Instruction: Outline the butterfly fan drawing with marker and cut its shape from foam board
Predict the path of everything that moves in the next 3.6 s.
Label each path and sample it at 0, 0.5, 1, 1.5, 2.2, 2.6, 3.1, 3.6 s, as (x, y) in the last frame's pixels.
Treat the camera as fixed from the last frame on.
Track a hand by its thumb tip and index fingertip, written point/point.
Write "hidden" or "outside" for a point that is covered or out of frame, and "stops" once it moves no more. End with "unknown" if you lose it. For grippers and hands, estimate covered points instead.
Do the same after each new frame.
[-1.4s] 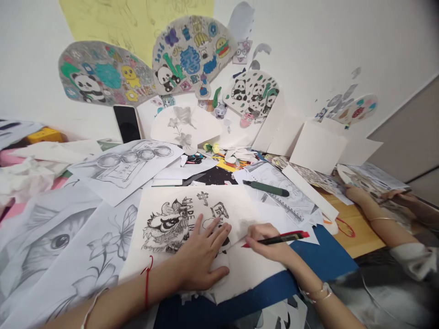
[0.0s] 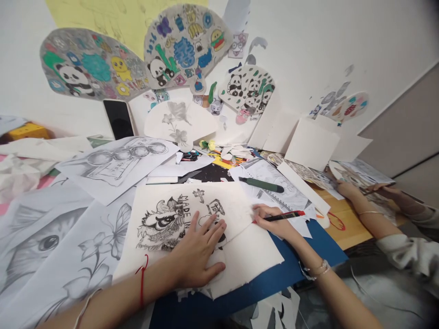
black marker with red ends: (281, 217) (283, 212) (283, 211) (246, 201) (133, 213) (120, 218) stops
right hand: (254, 217)/(267, 223) (259, 212)/(271, 217) (257, 210)/(269, 217) (213, 203)/(224, 210) (118, 230)/(126, 228) (112, 235)/(118, 233) stops

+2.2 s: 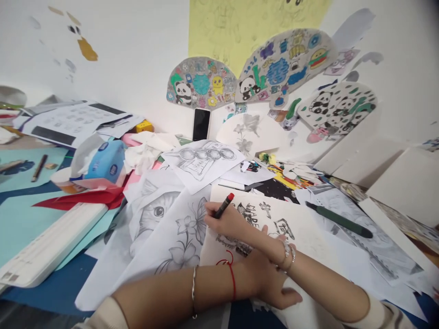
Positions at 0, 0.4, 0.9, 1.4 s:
black marker with red ends: (222, 207) (213, 209) stops

